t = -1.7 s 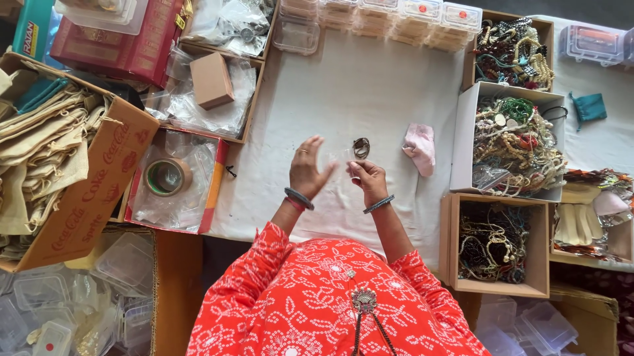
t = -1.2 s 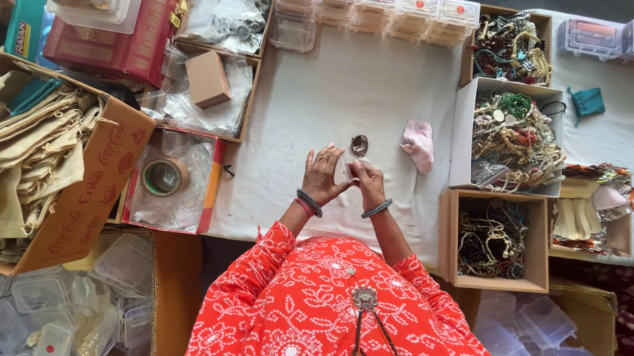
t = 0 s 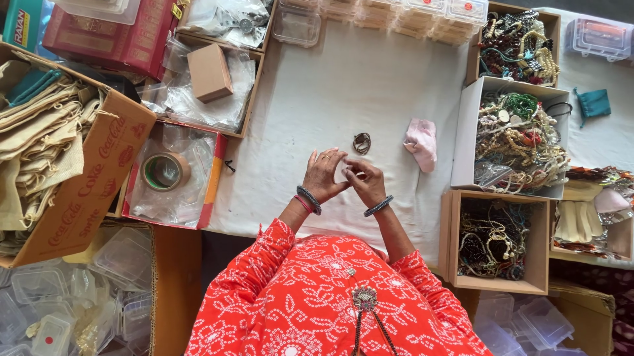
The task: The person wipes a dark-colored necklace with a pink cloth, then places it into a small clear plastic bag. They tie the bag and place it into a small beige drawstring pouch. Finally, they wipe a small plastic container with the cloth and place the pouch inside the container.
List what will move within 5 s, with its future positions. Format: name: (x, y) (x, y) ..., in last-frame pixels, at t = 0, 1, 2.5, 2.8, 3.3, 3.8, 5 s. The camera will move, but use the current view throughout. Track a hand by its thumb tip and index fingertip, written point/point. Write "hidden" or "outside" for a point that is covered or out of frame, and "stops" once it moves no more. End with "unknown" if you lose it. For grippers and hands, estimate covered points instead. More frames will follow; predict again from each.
dark coiled necklace: (363, 143) (360, 145) (360, 148) (360, 152) (359, 160) (366, 158) (353, 158)
small clear plastic bag: (346, 171) (334, 156) (330, 157) (330, 158) (331, 161) (337, 162) (352, 160)
left hand: (353, 184)/(345, 154) (347, 166)/(337, 139) (342, 166)/(331, 143) (343, 167)/(332, 144) (344, 170)/(333, 147) (348, 175)/(341, 147) (362, 175)/(360, 143)
right hand: (346, 170)/(344, 162) (362, 149)/(362, 143) (363, 155)/(364, 138) (361, 166)/(363, 143) (361, 162)/(362, 156) (368, 160)/(369, 155) (361, 161)/(359, 147)

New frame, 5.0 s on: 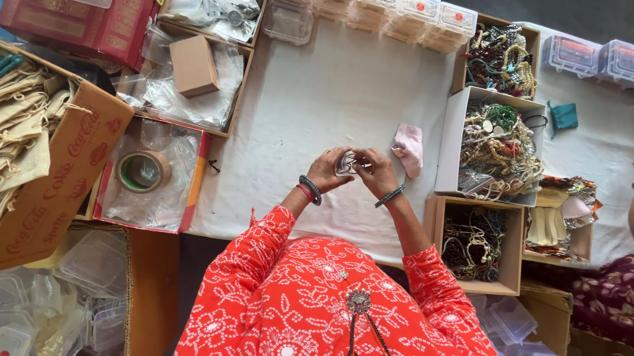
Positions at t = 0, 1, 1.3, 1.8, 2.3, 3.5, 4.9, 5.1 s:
left hand: (354, 179)/(352, 148) (359, 169)/(352, 133) (359, 167)/(350, 130) (354, 166)/(350, 130) (345, 147)/(352, 149) (345, 144)/(347, 150) (341, 153)/(341, 151) (325, 144)/(331, 143)

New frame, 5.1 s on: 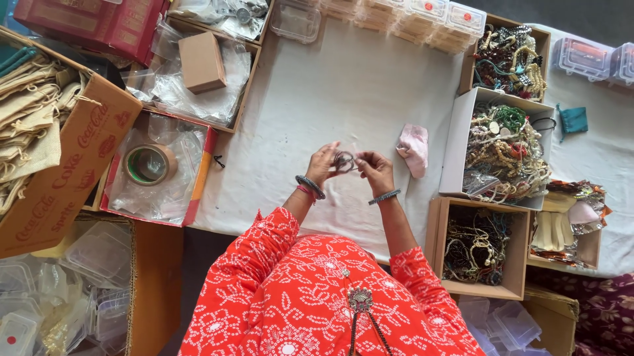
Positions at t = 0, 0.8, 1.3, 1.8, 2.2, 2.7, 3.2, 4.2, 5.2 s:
dark coiled necklace: (343, 161) (363, 146) (369, 144) (371, 144) (372, 140) (372, 141) (371, 141) (363, 145) (352, 151)
small clear plastic bag: (344, 161) (365, 145) (372, 144) (374, 143) (375, 139) (374, 140) (374, 140) (365, 144) (355, 151)
small beige drawstring pouch: hidden hidden hidden hidden hidden hidden outside (57, 131) (323, 170)
left hand: (334, 145)/(340, 145) (217, 193)/(223, 189) (89, 256)/(94, 252) outside outside outside outside (5, 108)/(15, 108) (326, 152)/(326, 152)
right hand: (357, 160)/(357, 154) (373, 147)/(378, 147) (379, 145)/(382, 148) (383, 144)/(385, 148) (384, 141)/(386, 145) (383, 140)/(386, 144) (383, 141)/(386, 145) (377, 144)/(379, 147) (331, 171)/(329, 169)

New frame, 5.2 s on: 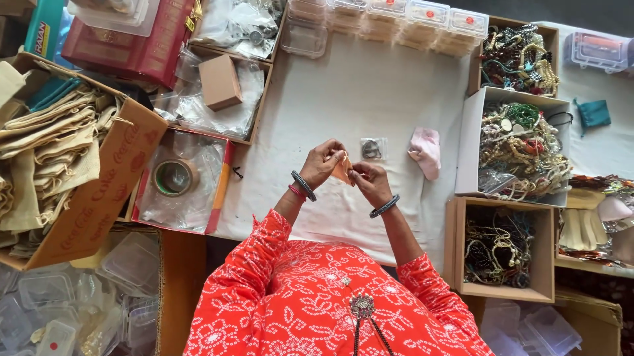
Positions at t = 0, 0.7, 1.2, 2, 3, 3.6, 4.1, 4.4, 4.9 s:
left hand: (344, 152)/(344, 153) (323, 149)/(323, 155) (319, 149)/(316, 148) (335, 172)/(329, 173) (347, 188)/(338, 155) stops
right hand: (350, 171)/(348, 170) (353, 173)/(353, 172) (355, 174)/(355, 172) (353, 179)/(348, 171) (384, 160)/(386, 154) (384, 152)/(389, 152) (395, 150)/(398, 147) (379, 156)/(382, 151) (379, 154)/(387, 149)

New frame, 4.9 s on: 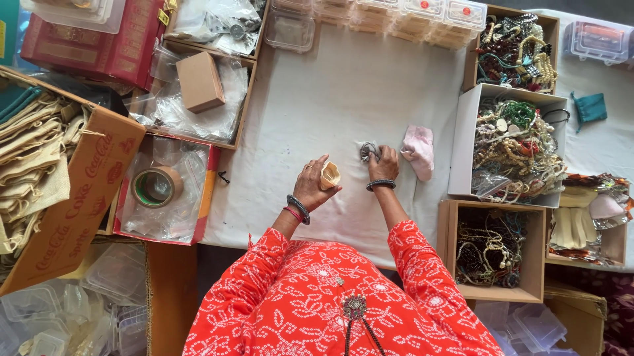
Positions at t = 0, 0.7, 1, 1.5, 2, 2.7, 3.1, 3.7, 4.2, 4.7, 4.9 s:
dark coiled necklace: (368, 152) (372, 148) (371, 147) (365, 144) (355, 171) (341, 180) hidden hidden hidden hidden hidden
small clear plastic bag: (368, 151) (372, 147) (372, 145) (365, 143) (352, 171) (341, 180) hidden hidden hidden hidden hidden
left hand: (342, 189)/(327, 154) (341, 190)/(326, 154) (342, 190)/(327, 154) (340, 190)/(323, 152) (344, 191)/(329, 147) (348, 186)/(337, 144) (347, 183)/(338, 142) (346, 193)/(335, 143) (335, 180)/(336, 168) (332, 177)/(338, 172) (333, 176)/(340, 174)
right hand: (371, 153)/(379, 148) (372, 155)/(373, 146) (373, 149)/(373, 141) (367, 149)/(375, 143) (356, 167)/(361, 157) (340, 170)/(342, 165) (340, 175)/(339, 169) (343, 188)/(335, 172) (340, 191)/(339, 176) (340, 195)/(340, 181) (340, 192)/(342, 185)

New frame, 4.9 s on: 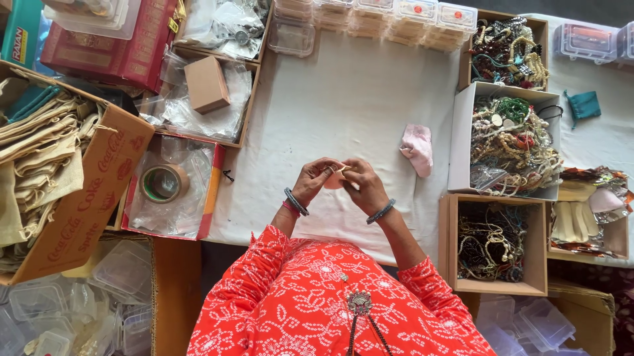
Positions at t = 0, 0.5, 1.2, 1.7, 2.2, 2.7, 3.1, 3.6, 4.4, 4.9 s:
small beige drawstring pouch: (335, 177) (332, 174) (334, 172) (339, 176) (337, 172) (330, 174) (326, 178) (340, 196) (361, 129) (356, 126)
left hand: (335, 168)/(342, 166) (328, 158)/(335, 161) (322, 155)/(329, 158) (309, 157)/(320, 151) (304, 157)/(315, 152) (286, 155)/(296, 151) (312, 162)/(323, 161) (303, 162)/(311, 158) (228, 201)/(233, 197) (195, 223)/(200, 218)
right hand: (342, 183)/(344, 176) (337, 184)/(336, 171) (342, 183)/(344, 172) (349, 180)/(349, 173) (355, 179)/(356, 170) (373, 181)/(373, 180) (347, 193)/(354, 172) (337, 176)/(340, 173) (374, 131)/(390, 122) (350, 142)/(359, 120)

